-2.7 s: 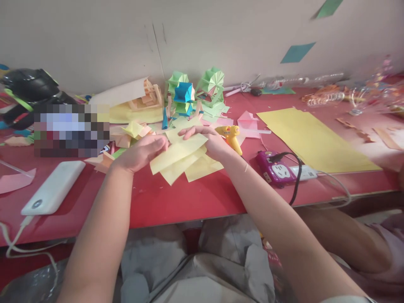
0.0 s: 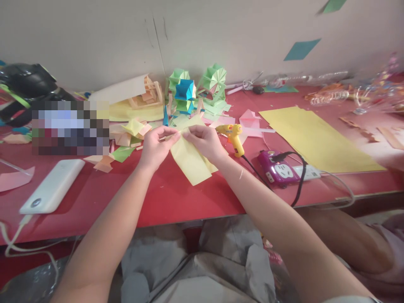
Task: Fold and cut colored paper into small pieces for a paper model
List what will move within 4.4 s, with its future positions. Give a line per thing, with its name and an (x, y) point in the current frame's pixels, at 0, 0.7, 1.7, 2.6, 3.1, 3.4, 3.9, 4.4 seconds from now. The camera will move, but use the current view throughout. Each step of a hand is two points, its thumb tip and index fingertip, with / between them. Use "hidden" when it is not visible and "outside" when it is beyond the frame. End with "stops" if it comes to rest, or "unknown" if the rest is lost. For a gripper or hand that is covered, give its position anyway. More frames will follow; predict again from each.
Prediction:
small pale yellow paper sheet: (190, 158) (178, 144) (176, 144) (191, 157) stops
left hand: (182, 134)/(178, 133) (165, 124)/(160, 128) (171, 135)/(164, 127) (181, 133)/(179, 129) stops
right hand: (180, 132)/(186, 137) (176, 146)/(180, 144) (179, 143)/(180, 142) (184, 134)/(181, 136) (184, 135)/(181, 135) (184, 135)/(181, 132) (183, 134)/(178, 135) (184, 134)/(179, 136)

